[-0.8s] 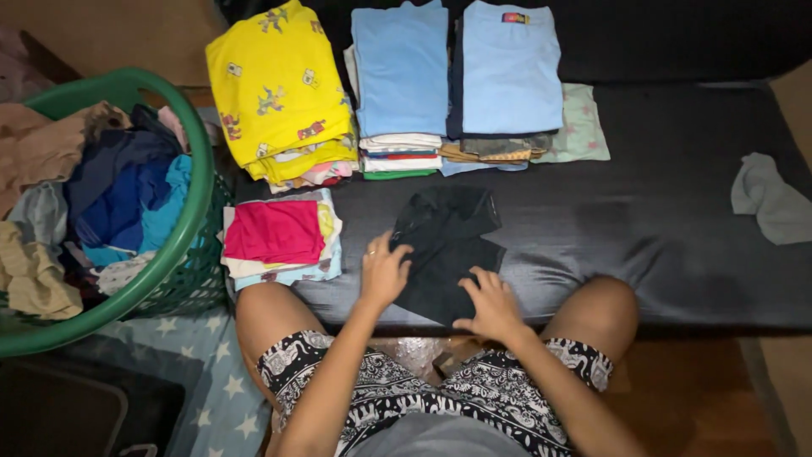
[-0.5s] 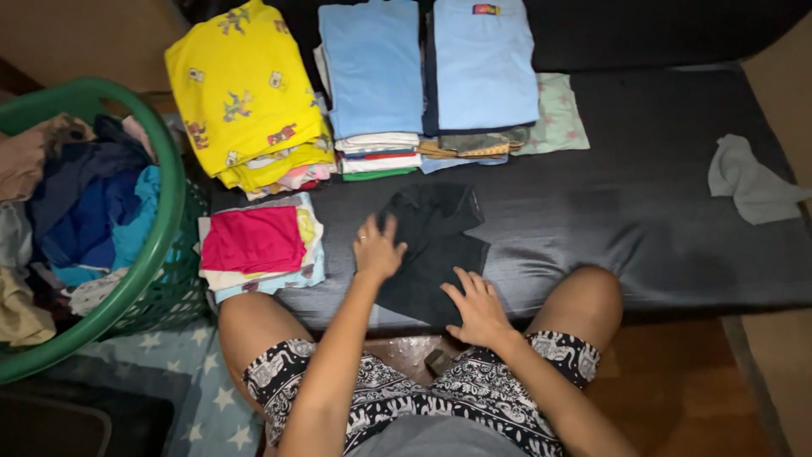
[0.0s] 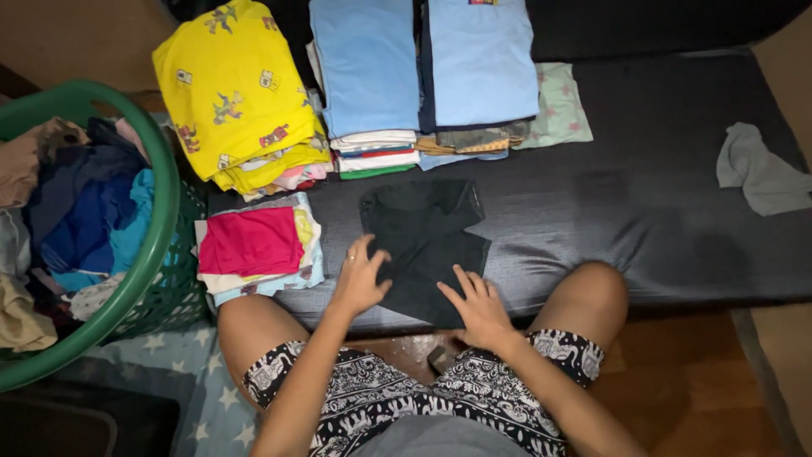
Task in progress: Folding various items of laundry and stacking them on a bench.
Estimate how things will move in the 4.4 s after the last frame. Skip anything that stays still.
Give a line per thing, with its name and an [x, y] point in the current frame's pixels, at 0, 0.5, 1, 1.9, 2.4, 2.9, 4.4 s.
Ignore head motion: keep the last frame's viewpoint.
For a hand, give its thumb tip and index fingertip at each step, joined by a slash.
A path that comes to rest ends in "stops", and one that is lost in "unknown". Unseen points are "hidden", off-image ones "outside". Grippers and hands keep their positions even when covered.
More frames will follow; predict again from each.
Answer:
black shorts: [424, 246] [423, 246] [421, 270] [415, 247] [415, 247] [411, 224] [401, 220]
left hand: [388, 284]/[387, 258] [371, 293]/[378, 285] [378, 259]/[380, 249] [375, 288]/[377, 281] [373, 300]/[377, 295] [366, 245]/[365, 239] [368, 243]/[338, 233]
right hand: [448, 342]/[438, 283] [475, 295]/[466, 283] [452, 261]/[445, 244] [451, 284]/[453, 277] [460, 323]/[453, 310] [466, 245]/[466, 245] [454, 218]/[461, 214]

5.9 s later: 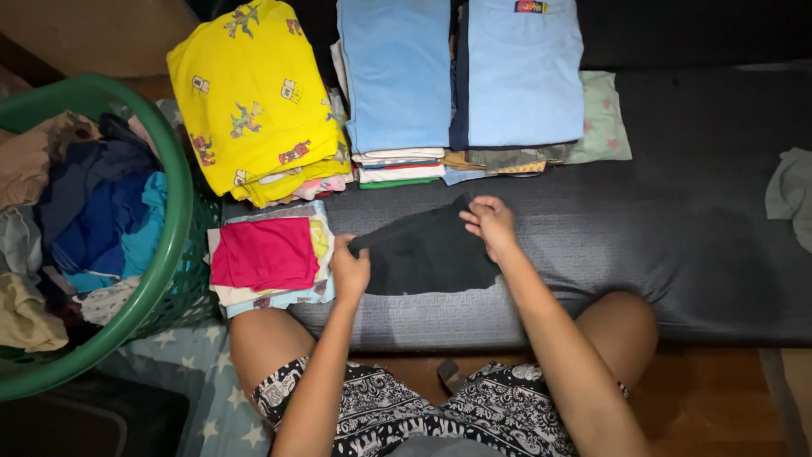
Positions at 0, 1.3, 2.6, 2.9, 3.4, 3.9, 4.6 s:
black shorts: [425, 250] [435, 247] [451, 266] [451, 263] [454, 253] [448, 252] [438, 260]
left hand: [364, 246]/[353, 238] [398, 200]/[404, 201] [402, 273]/[402, 249] [421, 253]/[410, 235] [423, 247]/[425, 234] [430, 264]/[409, 232] [410, 277]/[399, 247]
right hand: [472, 203]/[474, 201] [490, 249]/[496, 255] [483, 285]/[495, 277] [482, 262]/[494, 250] [480, 252]/[495, 228] [452, 261]/[467, 229] [459, 269]/[478, 250]

